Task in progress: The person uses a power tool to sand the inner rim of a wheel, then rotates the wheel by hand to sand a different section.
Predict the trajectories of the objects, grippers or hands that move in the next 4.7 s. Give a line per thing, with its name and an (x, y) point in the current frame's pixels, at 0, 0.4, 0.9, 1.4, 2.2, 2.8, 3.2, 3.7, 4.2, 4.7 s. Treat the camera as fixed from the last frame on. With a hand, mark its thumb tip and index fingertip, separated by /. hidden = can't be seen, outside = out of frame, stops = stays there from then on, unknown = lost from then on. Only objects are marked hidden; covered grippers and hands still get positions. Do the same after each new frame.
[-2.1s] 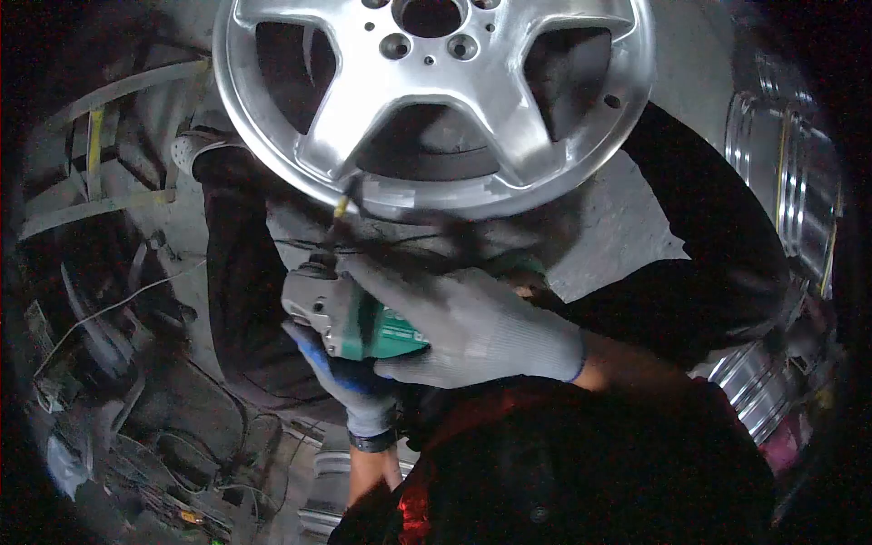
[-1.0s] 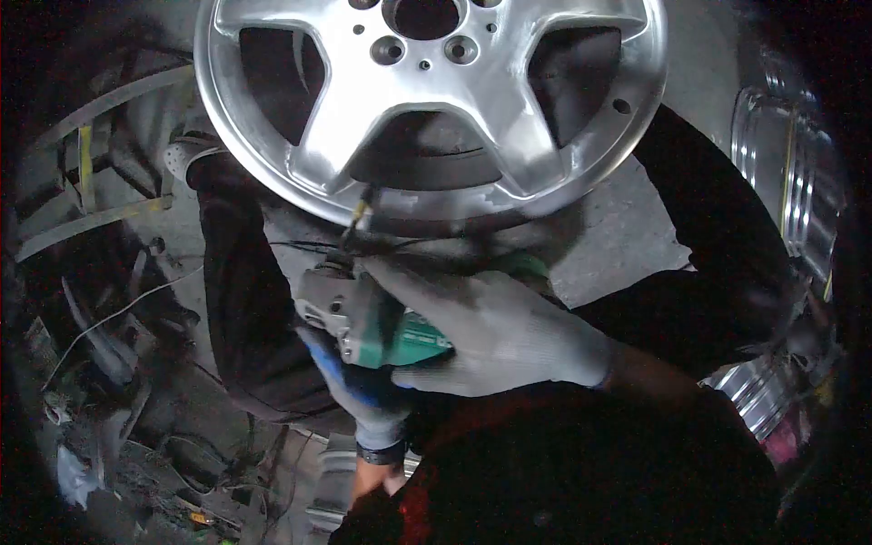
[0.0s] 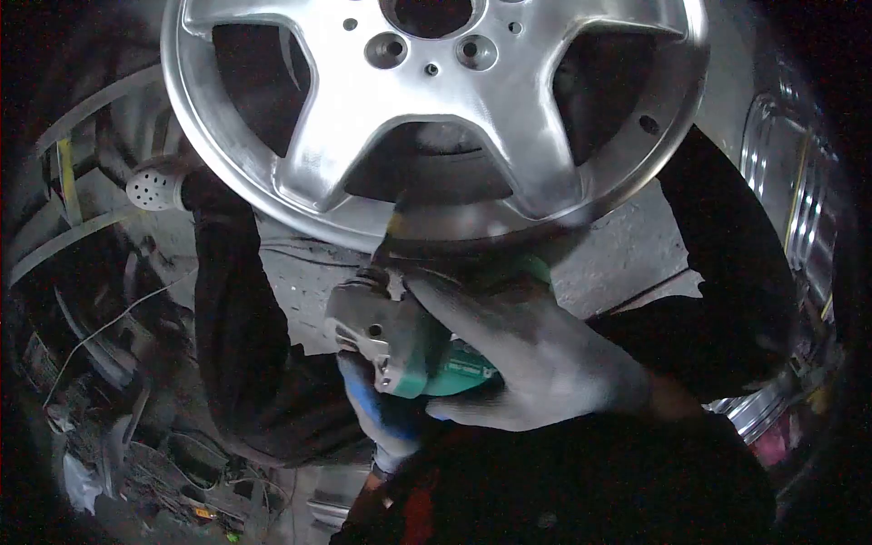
green and grey angle grinder with sanding bit: (433, 357) (423, 359) (414, 367) (388, 377) (385, 374) (378, 385) (391, 372) (411, 362) (400, 370) (407, 369)
left hand: (343, 365)/(363, 315) (338, 376)/(335, 325) (357, 382)/(322, 341) (336, 398)/(292, 361) (360, 389)/(296, 361) (331, 401)/(285, 369) (360, 386)/(298, 359) (328, 379)/(334, 326) (339, 393)/(310, 345) (323, 384)/(334, 327)
right hand: (442, 392)/(431, 263) (439, 392)/(416, 265) (436, 400)/(402, 285) (417, 411)/(375, 299) (413, 403)/(371, 295) (409, 418)/(361, 303) (415, 407)/(374, 289) (428, 401)/(393, 282) (424, 410)/(386, 296) (430, 407)/(399, 291)

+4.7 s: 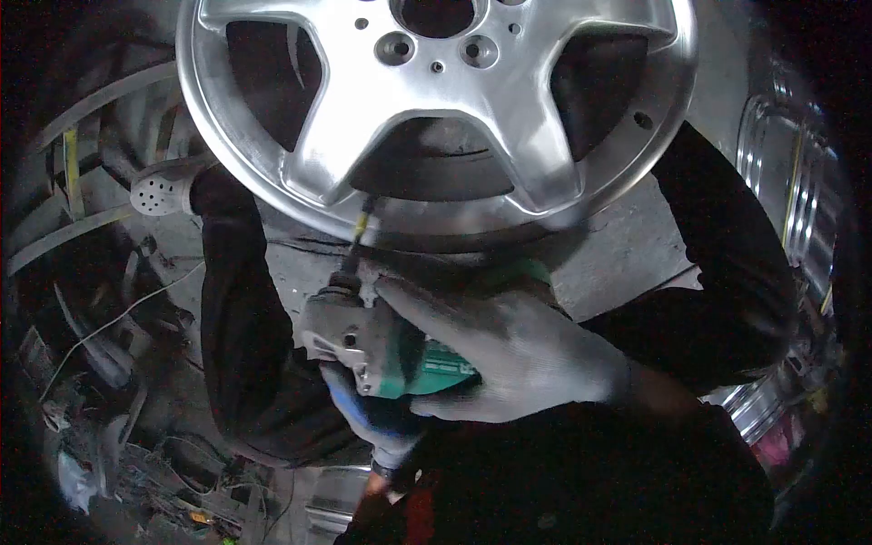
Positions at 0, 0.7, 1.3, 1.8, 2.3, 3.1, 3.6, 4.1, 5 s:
green and grey angle grinder with sanding bit: (411, 358) (401, 364) (396, 368) (413, 360) (413, 355) (409, 378) (384, 385) (391, 389) (453, 386)
left hand: (325, 376)/(337, 320) (351, 382)/(318, 339) (346, 389)/(301, 351) (359, 378)/(318, 342) (327, 379)/(328, 328) (353, 398)/(319, 356) (343, 400)/(298, 364) (346, 408)/(309, 365) (369, 378)/(388, 331)
right hand: (434, 395)/(406, 272) (426, 401)/(394, 287) (427, 412)/(390, 308) (434, 393)/(401, 282) (440, 399)/(402, 275) (435, 414)/(403, 316) (413, 419)/(376, 327) (415, 424)/(380, 331) (472, 423)/(444, 350)

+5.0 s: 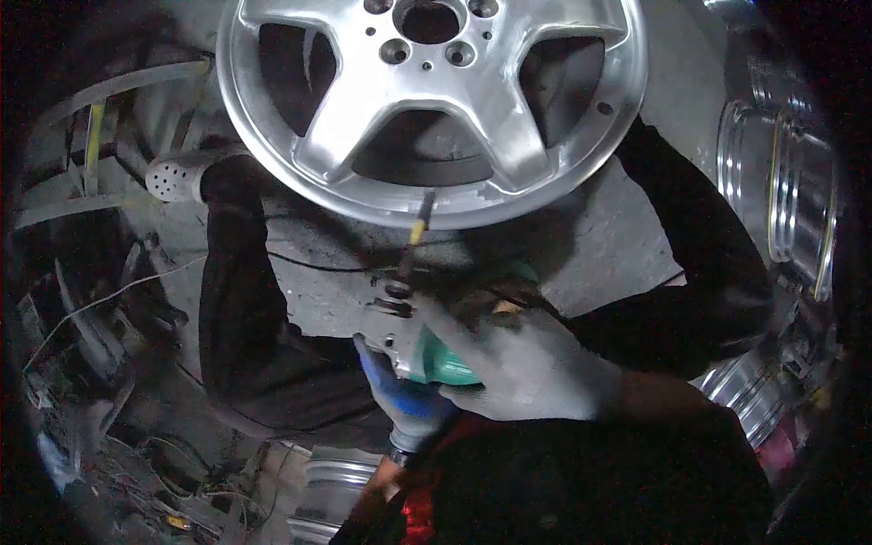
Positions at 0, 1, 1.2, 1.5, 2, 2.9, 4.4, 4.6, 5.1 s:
green and grey angle grinder with sanding bit: (439, 352) (410, 349) (503, 334) (472, 332) (502, 317) (424, 299) (392, 297) (440, 301) (498, 298)
left hand: (356, 348)/(379, 309) (323, 355)/(341, 311) (489, 349)/(403, 306) (402, 333)/(394, 300) (403, 304)/(425, 283) (337, 316)/(364, 280) (312, 333)/(315, 284) (351, 313)/(382, 277) (429, 304)/(449, 272)
right hand: (458, 385)/(429, 292) (440, 379)/(406, 286) (516, 369)/(498, 257) (493, 371)/(470, 255) (512, 354)/(494, 232) (442, 327)/(418, 197) (416, 332)/(390, 201) (451, 336)/(438, 210) (503, 342)/(500, 217)

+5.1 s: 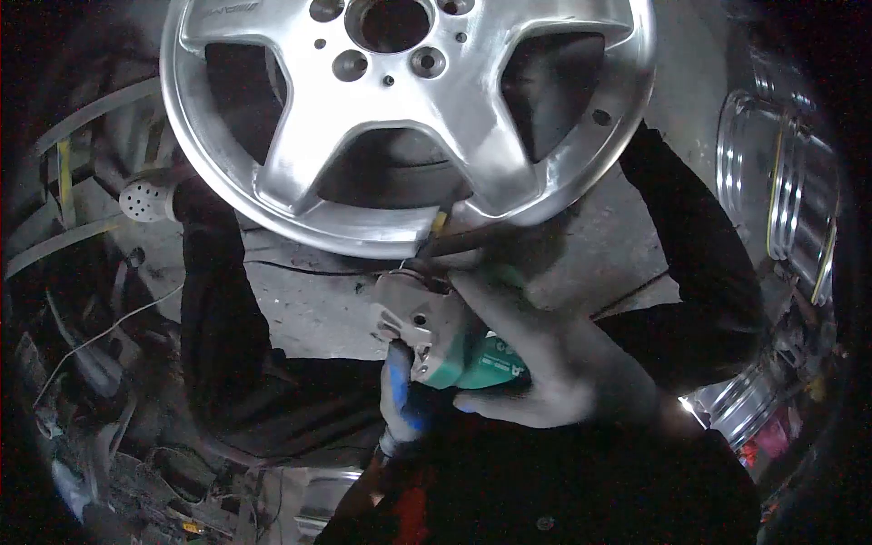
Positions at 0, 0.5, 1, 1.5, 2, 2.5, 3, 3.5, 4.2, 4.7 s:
green and grey angle grinder with sanding bit: (474, 349) (404, 352) (503, 356) (497, 390) (593, 404) (635, 447) (666, 495) (700, 368) (662, 260) (654, 254)
left hand: (404, 352)/(426, 307) (337, 379)/(336, 330) (436, 367)/(451, 331) (493, 428)/(461, 367) (567, 450)/(556, 372) (612, 446)/(590, 415) (626, 497)/(619, 480) (613, 384)/(619, 337) (611, 160)/(651, 164) (581, 154)/(635, 138)
right hand: (477, 400)/(473, 273) (417, 385)/(384, 267) (515, 406)/(489, 290) (490, 423)/(520, 326) (571, 418)/(609, 366) (649, 510)/(651, 434) (728, 521)/(708, 473) (770, 365)/(732, 254) (660, 206)/(641, 147) (633, 206)/(638, 133)

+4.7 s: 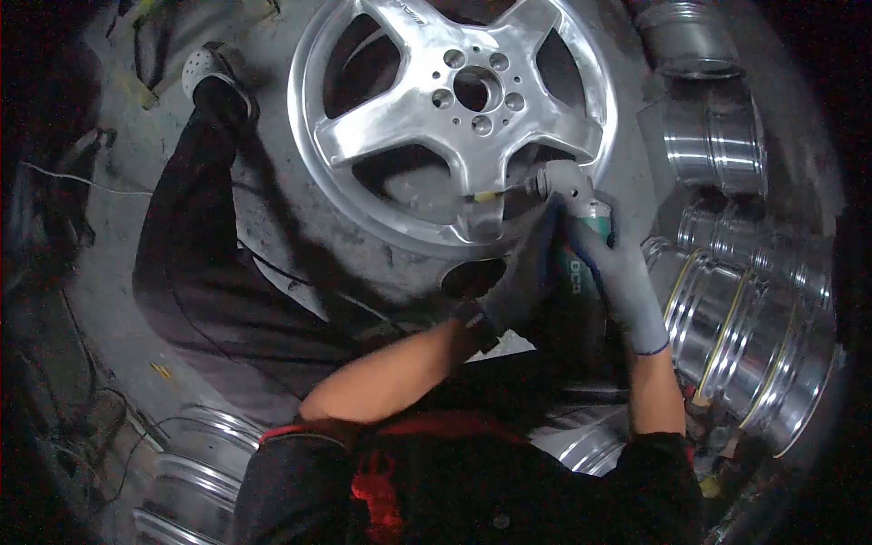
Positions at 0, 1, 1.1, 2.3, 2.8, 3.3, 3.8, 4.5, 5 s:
green and grey angle grinder with sanding bit: (580, 259) (553, 246) (553, 252) (577, 276) (573, 302) (566, 327) stops
left hand: (553, 194)/(580, 199) (512, 161)/(559, 154) (508, 172)/(556, 165) (558, 195)/(582, 211) (567, 228)/(582, 242) (559, 253)/(584, 282) (560, 257)/(577, 276) (549, 254)/(567, 259) (553, 251)/(581, 274)
right hand: (577, 217)/(583, 195) (525, 204)/(571, 160) (525, 215)/(569, 167) (581, 230)/(583, 211) (576, 272)/(582, 246) (576, 281)/(569, 266) (581, 287)/(573, 270) (577, 284)/(567, 270) (572, 284)/(574, 269)

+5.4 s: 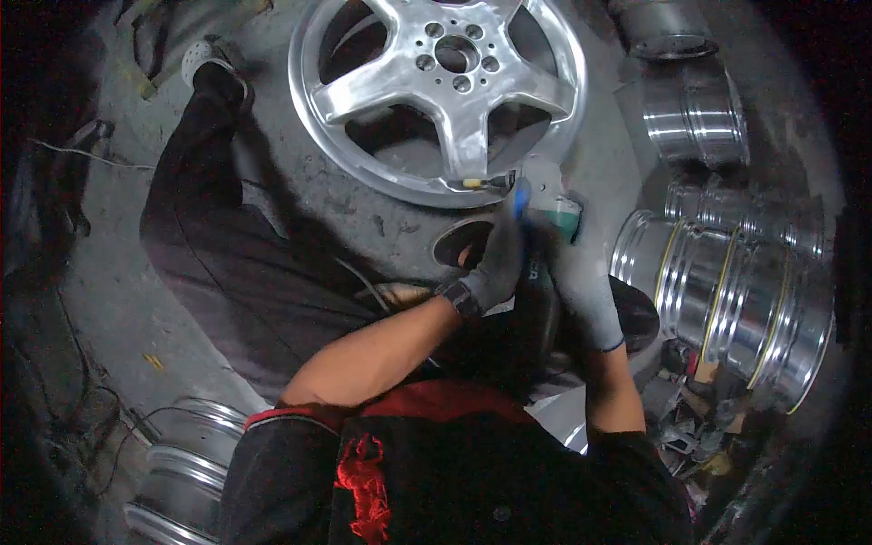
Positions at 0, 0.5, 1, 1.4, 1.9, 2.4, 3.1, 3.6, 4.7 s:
green and grey angle grinder with sanding bit: (542, 252) (531, 256) (526, 234) (529, 211) (547, 230) (556, 237) (529, 196) (526, 230) (505, 225)
left hand: (522, 181)/(555, 195) (501, 182)/(543, 181) (498, 160)/(542, 161) (500, 134)/(543, 143) (535, 161)/(533, 157) (534, 155)/(559, 185) (484, 117)/(522, 116) (477, 163)/(518, 156) (456, 153)/(499, 145)
right hand: (535, 215)/(565, 185) (516, 221)/(556, 183) (507, 195)/(548, 161) (511, 168)/(549, 144) (543, 175)/(561, 163) (557, 187)/(557, 182) (504, 149)/(537, 122) (489, 191)/(527, 144) (462, 188)/(513, 141)

